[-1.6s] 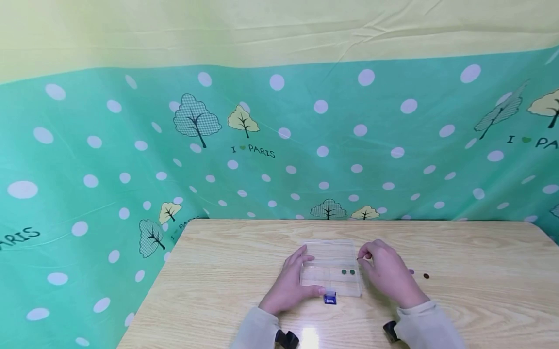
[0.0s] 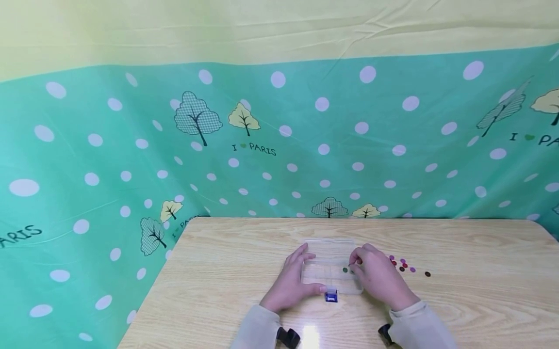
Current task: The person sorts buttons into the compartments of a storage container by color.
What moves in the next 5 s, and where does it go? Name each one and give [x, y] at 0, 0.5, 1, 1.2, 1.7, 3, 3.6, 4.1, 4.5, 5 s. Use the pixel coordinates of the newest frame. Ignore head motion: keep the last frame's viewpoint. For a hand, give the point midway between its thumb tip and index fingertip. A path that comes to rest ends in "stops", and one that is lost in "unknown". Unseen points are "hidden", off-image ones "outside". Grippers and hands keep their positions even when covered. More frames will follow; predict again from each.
right hand: [349, 268] [349, 271] [350, 271] [350, 271] [349, 270] [367, 261] [393, 260] [414, 264] [423, 266] [431, 270]

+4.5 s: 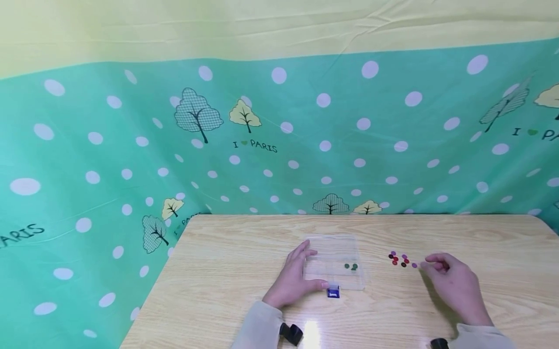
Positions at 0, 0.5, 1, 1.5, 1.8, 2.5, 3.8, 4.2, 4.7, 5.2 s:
right hand: [425, 262] [433, 266] [434, 269] [433, 269] [431, 270] [432, 270] [432, 273] [427, 270] [415, 266] [404, 266]

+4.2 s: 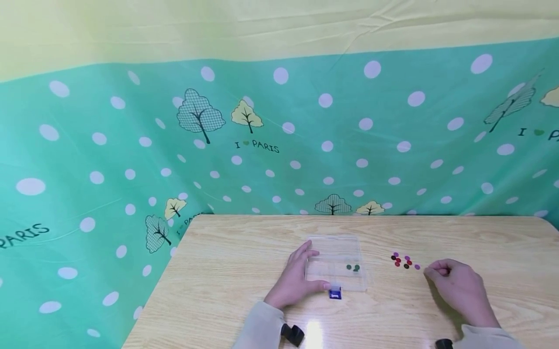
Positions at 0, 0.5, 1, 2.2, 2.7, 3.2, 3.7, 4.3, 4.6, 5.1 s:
right hand: [430, 271] [418, 268] [406, 267] [384, 269] [372, 272] [365, 275] [359, 279] [355, 283] stops

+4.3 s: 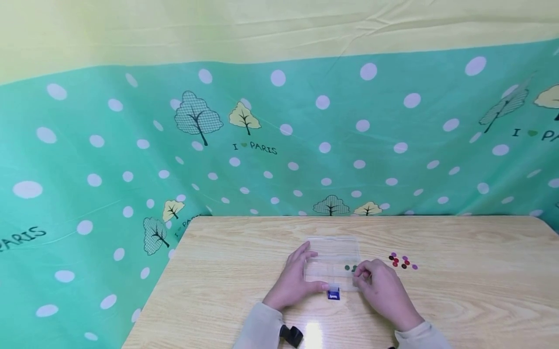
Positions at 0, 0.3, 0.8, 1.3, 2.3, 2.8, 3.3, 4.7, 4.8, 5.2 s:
right hand: [353, 283] [354, 283] [353, 283] [356, 280] [372, 268] [385, 264] [392, 264] [402, 268] stops

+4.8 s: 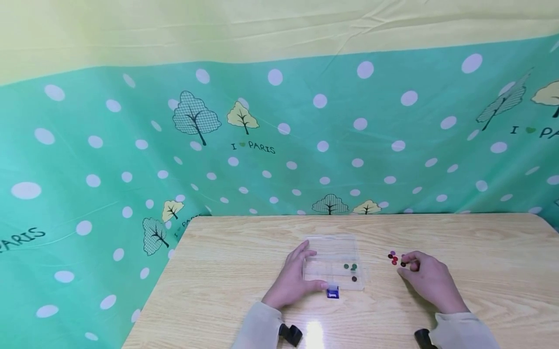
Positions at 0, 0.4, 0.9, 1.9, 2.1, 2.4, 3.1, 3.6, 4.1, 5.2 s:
right hand: [401, 266] [402, 266] [403, 265] [402, 267] [402, 267] [402, 265] [395, 264] [390, 264] [383, 265] [362, 269]

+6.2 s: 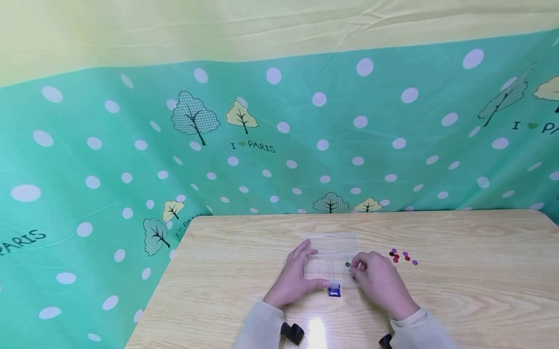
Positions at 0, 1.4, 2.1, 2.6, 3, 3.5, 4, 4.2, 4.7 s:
right hand: [350, 273] [353, 281] [353, 281] [352, 277] [353, 273] [355, 268] [359, 262] [363, 259] [376, 256]

